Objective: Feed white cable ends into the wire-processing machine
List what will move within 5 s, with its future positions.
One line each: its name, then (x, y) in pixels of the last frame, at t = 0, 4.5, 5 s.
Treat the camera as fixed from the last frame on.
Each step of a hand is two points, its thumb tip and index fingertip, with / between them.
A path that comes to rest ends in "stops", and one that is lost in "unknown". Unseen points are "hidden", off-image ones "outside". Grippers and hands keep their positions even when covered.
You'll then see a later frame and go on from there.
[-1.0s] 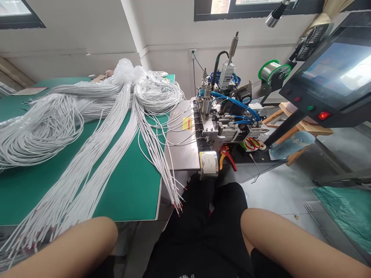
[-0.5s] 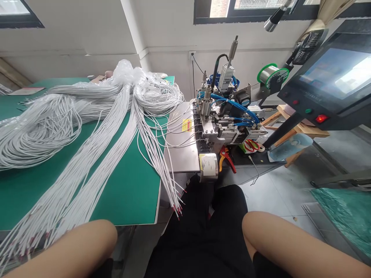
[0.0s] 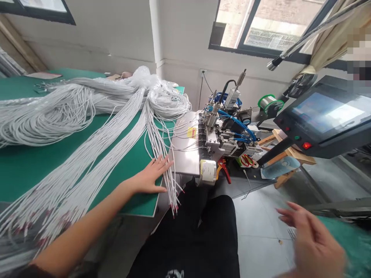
bundle of white cables: (158, 145) (168, 144) (166, 144)
left hand: (169, 189)/(176, 161) (178, 178)/(190, 159) (190, 167)/(188, 164)
right hand: (297, 209)/(290, 203) (206, 182)/(204, 182) (203, 169)/(200, 172)

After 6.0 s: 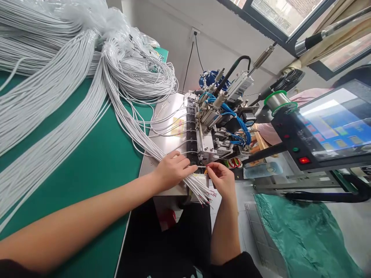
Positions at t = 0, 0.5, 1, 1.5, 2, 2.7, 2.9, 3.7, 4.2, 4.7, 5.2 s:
single white cable: (201, 167) (198, 165) (197, 164) (191, 152) stops
single white cable: hidden hidden hidden (204, 196) (202, 179) (198, 168) (201, 168) (200, 172) (199, 171) (198, 167) (199, 166)
left hand: (188, 166)/(195, 167) (187, 166)/(194, 166) (182, 168)/(191, 166) (180, 168)/(193, 169) (190, 179)/(192, 175) (182, 171)/(194, 167) (183, 172)/(196, 166) (182, 176)/(195, 169) (180, 176)/(194, 168) (180, 173)/(190, 166) (179, 173)/(190, 166)
right hand: (208, 168)/(207, 167) (205, 164)/(206, 171) (214, 168)/(210, 174) (216, 200)/(213, 201) (220, 173)/(217, 175) (209, 169)/(207, 166) (211, 167)/(209, 166) (214, 167)/(209, 164) (215, 168)/(210, 166) (207, 166)/(206, 169) (206, 165)/(207, 171)

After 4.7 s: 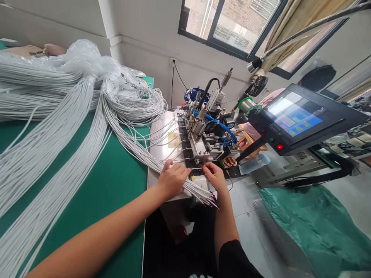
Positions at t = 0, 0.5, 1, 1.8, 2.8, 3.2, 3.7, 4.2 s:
single white cable: (196, 169) (196, 168) (191, 159) (191, 159) (191, 159) (191, 159) (191, 159) hidden
single white cable: hidden hidden hidden (204, 177) (199, 170) (197, 169) (197, 169) (192, 159)
left hand: (182, 178)/(190, 170) (181, 179)/(189, 171) (184, 174)/(194, 170) (188, 178)/(200, 173) (180, 176)/(192, 170) (182, 177)/(191, 170) (183, 177)/(190, 171) (188, 173)/(194, 170)
right hand: (203, 168)/(204, 171) (203, 167)/(205, 173) (214, 178)/(212, 182) (214, 177)/(210, 175) (206, 169)/(205, 170) (205, 168)/(205, 172) (204, 167)/(205, 173) (214, 177)/(211, 181)

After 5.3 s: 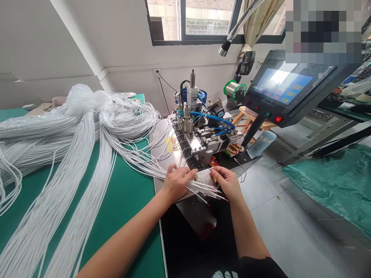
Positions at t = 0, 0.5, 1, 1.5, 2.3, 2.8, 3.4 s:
single white cable: (203, 171) (204, 171) (200, 167) stops
right hand: (212, 171)/(211, 173) (214, 169)/(211, 170) (208, 160)/(205, 162) (207, 161)/(205, 162) (208, 163)/(205, 163) (208, 162)/(205, 163) (204, 161)/(206, 165)

